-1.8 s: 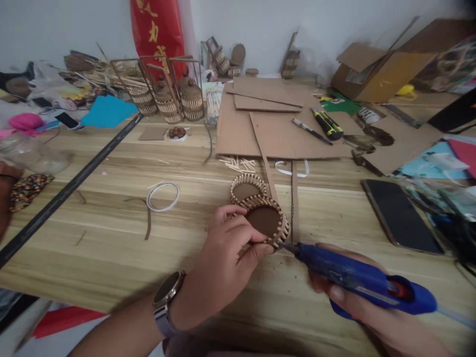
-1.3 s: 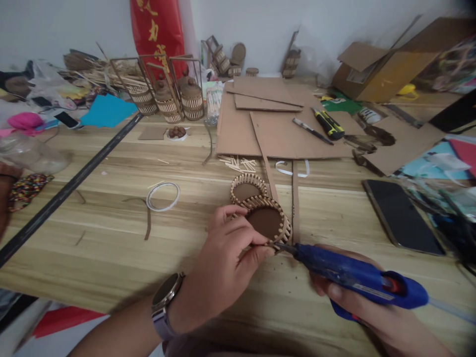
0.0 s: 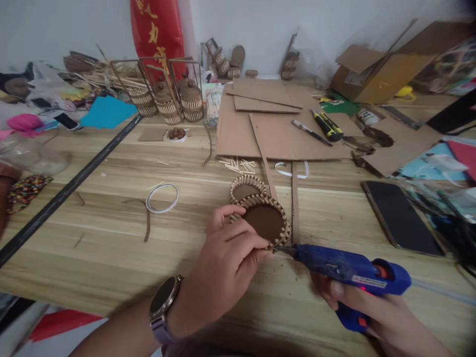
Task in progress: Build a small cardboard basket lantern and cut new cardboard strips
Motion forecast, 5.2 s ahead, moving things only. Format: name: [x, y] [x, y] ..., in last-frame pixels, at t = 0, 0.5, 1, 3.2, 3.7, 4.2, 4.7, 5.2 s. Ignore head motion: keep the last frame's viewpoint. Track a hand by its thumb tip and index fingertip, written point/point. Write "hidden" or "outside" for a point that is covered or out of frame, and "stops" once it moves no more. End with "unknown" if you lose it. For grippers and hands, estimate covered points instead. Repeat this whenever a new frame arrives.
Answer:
blue hot glue gun: [348, 272] [349, 273] hidden [389, 225] [335, 191] [339, 196] [343, 202] [343, 202]
round cardboard and stick basket: [266, 221] [265, 221] [262, 221] [253, 245] [256, 241] stops
left hand: [272, 248]/[268, 255] [272, 247]/[271, 251] [268, 245]/[272, 248] [256, 270]/[265, 281] [265, 265]/[267, 269] [259, 265]/[264, 268] stops

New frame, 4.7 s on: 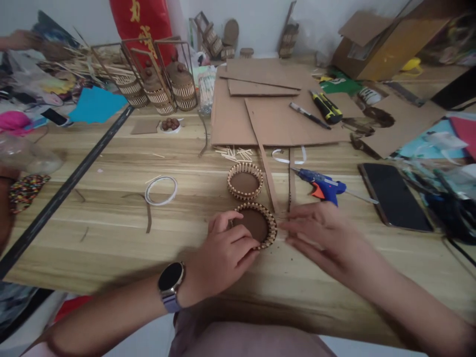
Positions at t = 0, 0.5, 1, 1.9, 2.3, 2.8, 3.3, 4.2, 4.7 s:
round cardboard and stick basket: [254, 226] [254, 225] [256, 228] [265, 192] [270, 182] [240, 176] [200, 157] [204, 169] [204, 169]
round cardboard and stick basket: [245, 181] [245, 181] [245, 181] [218, 184] [241, 194] [243, 197] [243, 197] [245, 189] [252, 177]
long cardboard strip: [261, 151] [261, 151] [261, 151] [261, 151] [261, 151] [261, 151] [261, 151] [267, 152] outside
left hand: [256, 248]/[259, 249] [258, 249]/[260, 250] [257, 251]/[260, 253] [221, 203]/[224, 204] [243, 212]/[239, 197] [236, 199]/[240, 187] [206, 172]/[207, 173] [246, 206]/[249, 207] [254, 194]/[257, 192]
right hand: [294, 235]/[283, 227] [268, 243]/[264, 248] [285, 213]/[269, 214] [282, 211]/[279, 212] [278, 200]/[274, 203] [258, 193]/[252, 185] [317, 200]/[336, 215] [271, 177]/[280, 184] [275, 179]/[289, 178]

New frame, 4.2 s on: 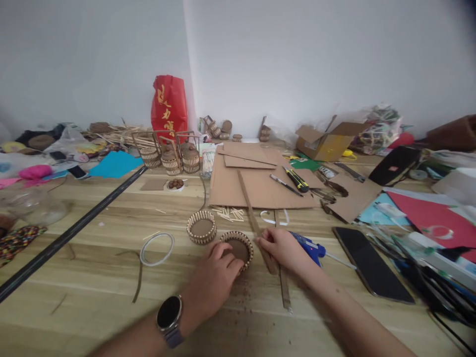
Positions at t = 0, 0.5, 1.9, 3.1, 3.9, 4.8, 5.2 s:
blue hot glue gun: [309, 248] [309, 248] [309, 248] [294, 250] [309, 232] [307, 253] [289, 279]
round cardboard and stick basket: [237, 250] [242, 238] stops
long cardboard strip: [253, 218] [293, 157] [296, 170] [284, 166] [282, 159] [260, 161] [233, 191]
left hand: [238, 268]/[241, 269] [245, 254]/[248, 252] [245, 266]/[246, 261] [250, 259]/[246, 261] [250, 259]/[247, 258] [245, 243]/[248, 243] [222, 231]/[234, 226]
right hand: [260, 238]/[268, 244] [262, 241]/[273, 240] [254, 253]/[249, 251] [278, 238]/[276, 241] [309, 251]/[315, 250] [293, 263]/[294, 264] [276, 294]/[279, 295]

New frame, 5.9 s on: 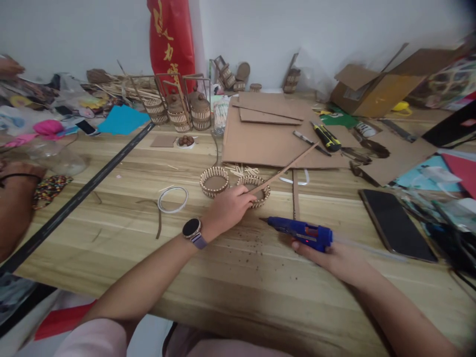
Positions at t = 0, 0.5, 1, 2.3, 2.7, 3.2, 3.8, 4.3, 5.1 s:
blue hot glue gun: [303, 233] [301, 233] [319, 232] [318, 244] [320, 245] [320, 246] [321, 246] [321, 247] [328, 247]
round cardboard and stick basket: [254, 191] [255, 192] [259, 194] [263, 199] stops
long cardboard strip: [283, 171] [286, 168] [292, 168] [294, 172] stops
left hand: [250, 201]/[254, 201] [247, 201]/[250, 200] [253, 201]/[254, 198] [256, 204]/[260, 202] stops
right hand: [292, 241]/[284, 235] [290, 241]/[284, 236] [298, 239]/[294, 236] [295, 243]/[309, 257] [295, 243]/[311, 257] [296, 244]/[310, 257] [298, 244]/[306, 255] [299, 244]/[306, 254] [301, 242]/[311, 257]

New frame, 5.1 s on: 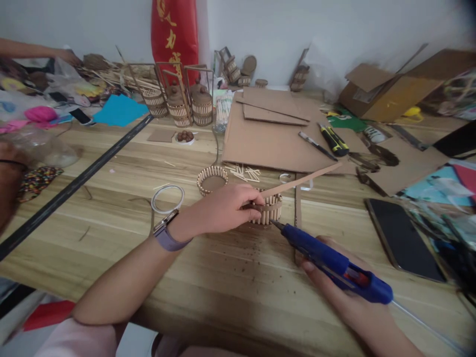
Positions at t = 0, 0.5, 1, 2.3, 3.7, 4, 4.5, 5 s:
blue hot glue gun: [333, 264] [331, 262] [333, 263] [338, 263] [341, 267] [343, 266] stops
left hand: [258, 214]/[261, 213] [259, 217]/[263, 217] [260, 217]/[263, 218] [258, 216]/[261, 216] [264, 223]/[268, 222] stops

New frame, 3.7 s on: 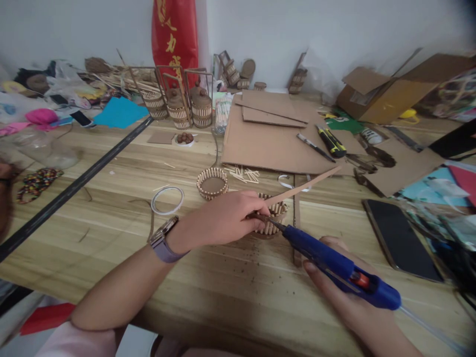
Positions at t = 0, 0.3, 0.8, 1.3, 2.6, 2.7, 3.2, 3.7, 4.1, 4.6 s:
blue hot glue gun: [339, 267] [341, 266] [342, 266] [343, 267] [348, 274] [351, 278] [336, 276] [337, 277] [337, 277] [341, 275]

